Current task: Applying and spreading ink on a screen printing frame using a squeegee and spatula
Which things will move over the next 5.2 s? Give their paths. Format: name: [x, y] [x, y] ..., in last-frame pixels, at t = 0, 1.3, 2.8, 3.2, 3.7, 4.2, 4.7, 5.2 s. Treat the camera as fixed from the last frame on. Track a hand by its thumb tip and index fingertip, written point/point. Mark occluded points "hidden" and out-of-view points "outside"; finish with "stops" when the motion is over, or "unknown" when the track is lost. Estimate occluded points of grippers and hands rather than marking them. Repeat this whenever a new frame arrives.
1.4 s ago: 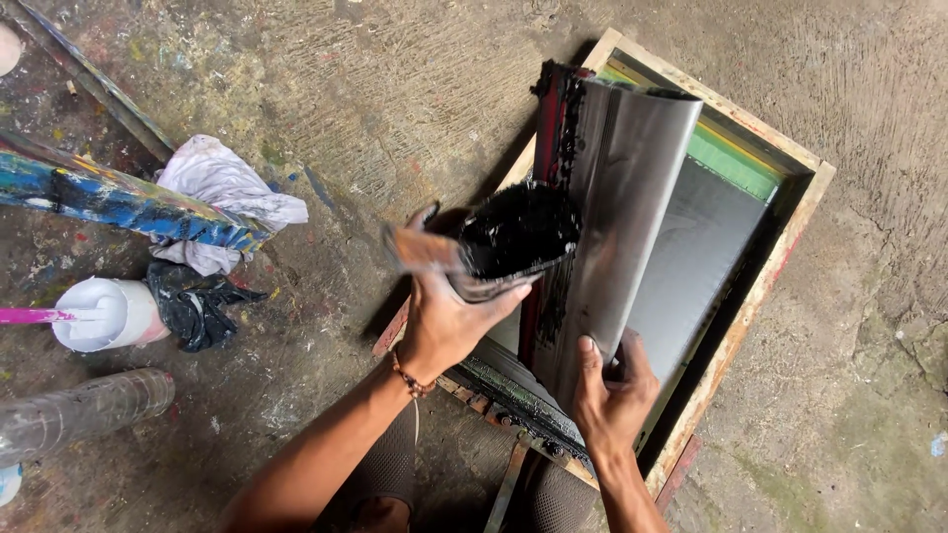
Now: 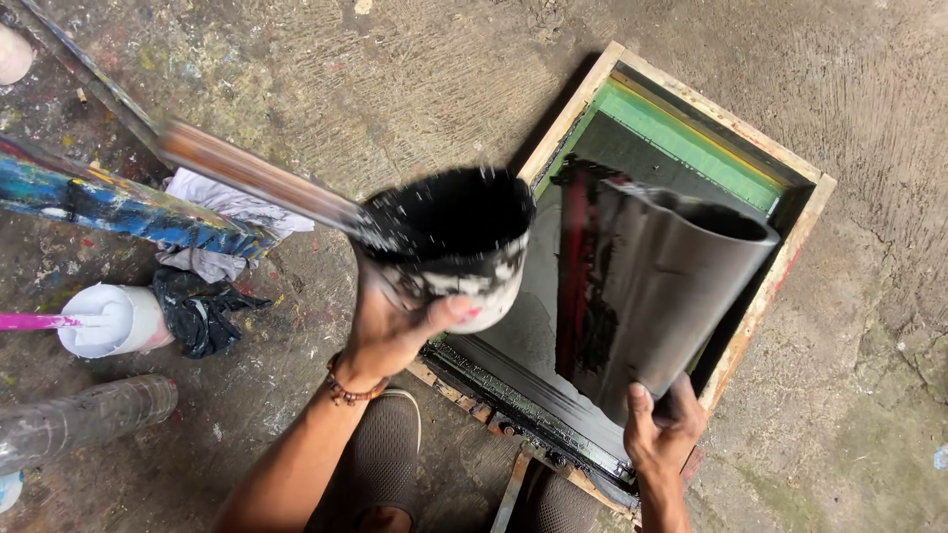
aluminum squeegee with red blade: [644, 296] [742, 382] [705, 376] [780, 354] [786, 373] [782, 364] [777, 355] [773, 354]
black ink cup: [449, 249] [400, 253] [423, 247] stops
wooden ink spatula: [281, 188] [340, 266] [377, 256] stops
left hand: [465, 311]/[416, 199] [382, 293]/[340, 248] [448, 363]/[465, 348] [544, 490]/[568, 457] [491, 332]/[493, 292] [434, 367]/[435, 335] [514, 481]/[536, 442] [516, 473]/[539, 429]
right hand: [631, 382]/[640, 386] [721, 425]/[741, 438] [683, 397]/[689, 411] [729, 395]/[741, 407] [754, 420]/[765, 431] [749, 417]/[762, 430] [741, 411]/[754, 422] [738, 411]/[754, 419]

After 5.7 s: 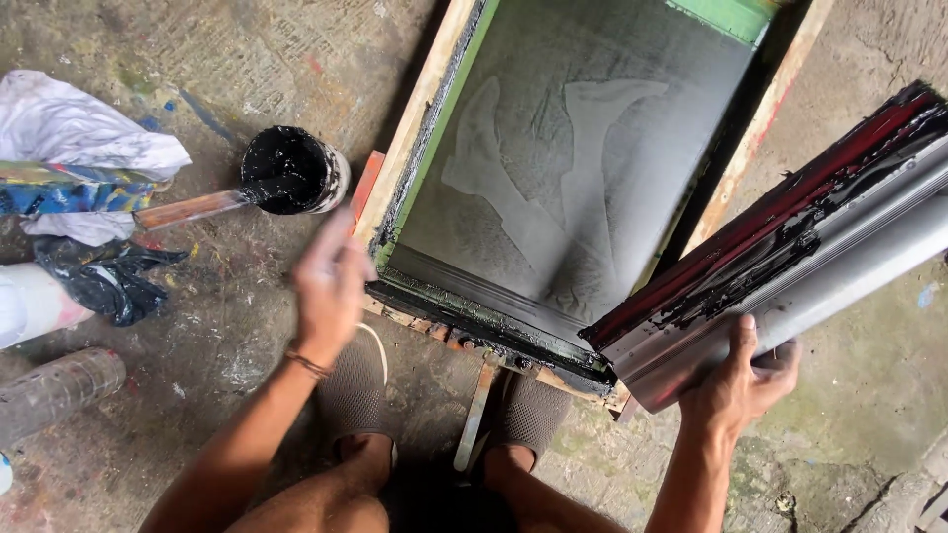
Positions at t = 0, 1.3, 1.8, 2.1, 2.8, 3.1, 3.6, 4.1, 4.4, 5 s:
aluminum squeegee with red blade: [782, 255] [761, 231] [756, 233] [753, 231] [751, 241] [752, 242] [759, 236] [756, 236] stops
left hand: [364, 248]/[357, 209] [379, 328]/[381, 296] [471, 400]/[481, 347] [473, 405]/[449, 374] [318, 282]/[287, 237] [304, 290]/[270, 248] [422, 353]/[444, 321] [443, 354]/[455, 339] [448, 351]/[459, 342] [344, 289]/[298, 237]
right hand: [742, 315]/[759, 319] [722, 304]/[740, 303] [715, 307]/[730, 309] [714, 305]/[729, 309] [721, 308]/[740, 312] stops

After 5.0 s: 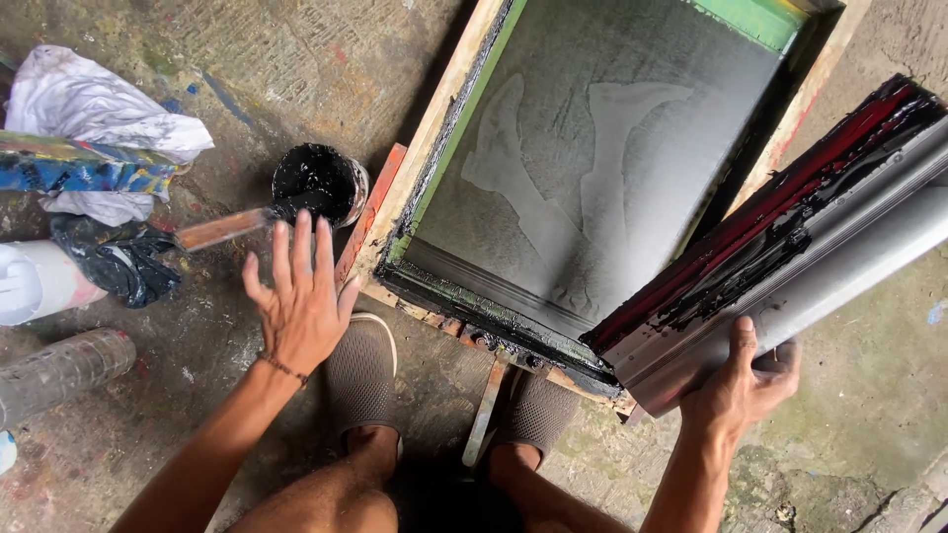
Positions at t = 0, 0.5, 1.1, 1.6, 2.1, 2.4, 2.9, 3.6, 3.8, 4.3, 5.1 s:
aluminum squeegee with red blade: [778, 252] [775, 238] [779, 234] [582, 235] [525, 300] [519, 302] [521, 298] [529, 300] [533, 297] [582, 184] [816, 267]
black ink cup: [318, 187] [318, 187] [318, 187] [318, 187] [318, 187] [318, 187] [318, 187] [318, 187] [318, 187] [330, 196] [410, 233]
wooden ink spatula: [241, 224] [241, 224] [241, 224] [241, 224] [241, 224] [241, 224] [241, 224] [241, 224] [241, 224] [256, 226] [262, 205]
left hand: [363, 277]/[322, 222] [485, 388]/[502, 346] [494, 379]/[508, 329] [341, 246]/[315, 201] [343, 285]/[322, 264] [331, 272]/[316, 263] [331, 266]/[325, 252] [328, 268]/[322, 252] [317, 273]/[317, 259] [367, 230]/[283, 190] [357, 198]/[458, 183]
right hand: [742, 318]/[761, 323] [734, 312]/[752, 314] [740, 310]/[770, 310] [628, 301]/[660, 285] [549, 315]/[569, 309] [543, 323]/[558, 306] [534, 312]/[560, 295] [539, 314]/[567, 299] [548, 315]/[576, 302] [607, 270]/[643, 246] [882, 315]/outside

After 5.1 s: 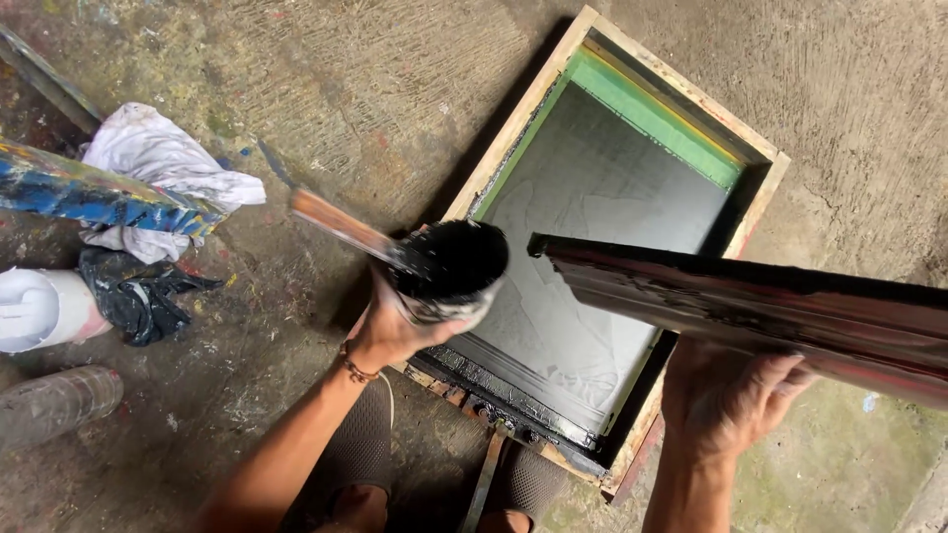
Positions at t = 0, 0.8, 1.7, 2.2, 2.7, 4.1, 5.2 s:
aluminum squeegee with red blade: [748, 315] [752, 319] [753, 323] [752, 301] [677, 304] [781, 237] [720, 294]
black ink cup: [447, 274] [493, 284] [497, 281] [524, 297] [496, 298] [517, 355] [459, 280]
wooden ink spatula: [360, 234] [424, 238] [441, 233] [449, 227] [346, 197] [506, 278] [360, 166]
left hand: [395, 246]/[478, 242] [489, 340]/[433, 239] [496, 330]/[447, 235] [509, 354]/[468, 249] [484, 376]/[479, 233] [490, 388]/[498, 297] [448, 348]/[470, 266]
right hand: [794, 346]/[847, 313] [746, 352]/[792, 327] [697, 349]/[724, 333] [634, 318]/[641, 328] [643, 329]/[651, 330] [714, 293]/[692, 229] [705, 343]/[669, 303]

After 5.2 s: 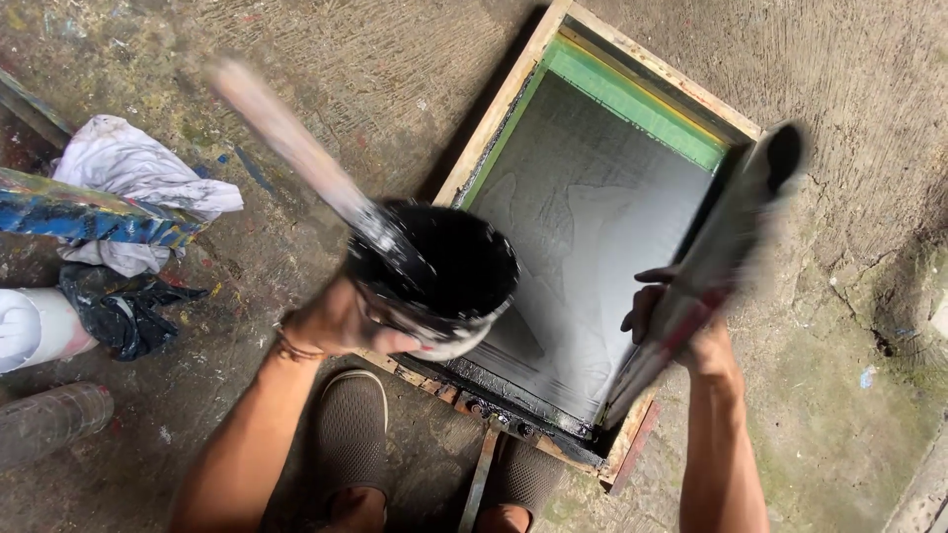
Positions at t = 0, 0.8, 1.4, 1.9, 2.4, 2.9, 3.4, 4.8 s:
aluminum squeegee with red blade: [704, 281] [767, 267] [746, 245] [582, 327] [562, 314] [590, 277] [525, 202] [515, 189]
black ink cup: [434, 281] [536, 397] [552, 405] [452, 344] [336, 214] [333, 232] stops
wooden ink spatula: [318, 170] [537, 331] [544, 324] [350, 232] [254, 183] [269, 262] stops
wooden screen printing frame: [569, 237] [569, 237] [569, 237] [569, 237] [569, 237] [569, 237] [568, 219] [567, 216]
left hand: [427, 351]/[447, 266] [500, 443]/[516, 338] [512, 451]/[528, 336] [435, 418]/[454, 343] [368, 249]/[286, 195] [330, 298]/[293, 294] [373, 306]/[352, 283] [412, 230]/[413, 198]
right hand: [690, 331]/[653, 292] [720, 263]/[640, 211] [663, 270]/[575, 246] [604, 345]/[578, 327] [587, 347]/[619, 339] [585, 292]/[605, 294] [527, 208]/[543, 220] [504, 190]/[522, 200]

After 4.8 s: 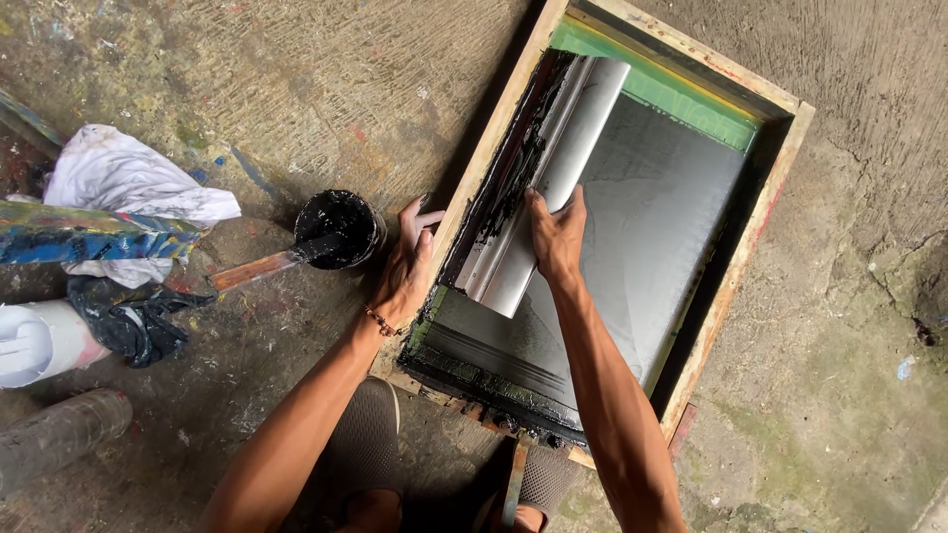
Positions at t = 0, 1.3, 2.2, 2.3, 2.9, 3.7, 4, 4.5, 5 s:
aluminum squeegee with red blade: [536, 181] [505, 275] [511, 272] [525, 263] [720, 241] [769, 312] [772, 329] [791, 313] [722, 292]
black ink cup: [339, 230] [339, 230] [339, 230] [339, 230] [331, 230] [428, 369] [433, 357] [449, 370] [381, 489]
wooden ink spatula: [273, 264] [273, 264] [273, 264] [273, 264] [240, 244] [341, 298] [349, 281] [358, 274] [103, 366]
wooden screen printing frame: [595, 225] [594, 259] [580, 302] stops
left hand: [425, 231]/[425, 194] [426, 258]/[436, 216] [381, 294]/[407, 273] [353, 309]/[361, 299] [386, 247]/[293, 207] [454, 390]/[419, 283] [457, 379]/[420, 275] [478, 382]/[434, 253] [448, 458]/[401, 248]
right hand: [524, 182]/[543, 192] [488, 280]/[514, 279] [507, 278]/[528, 274] [517, 278]/[540, 270] [654, 288]/[676, 277] [753, 335]/[780, 296] [729, 347]/[764, 313] [642, 309]/[662, 330] [620, 291]/[647, 280]

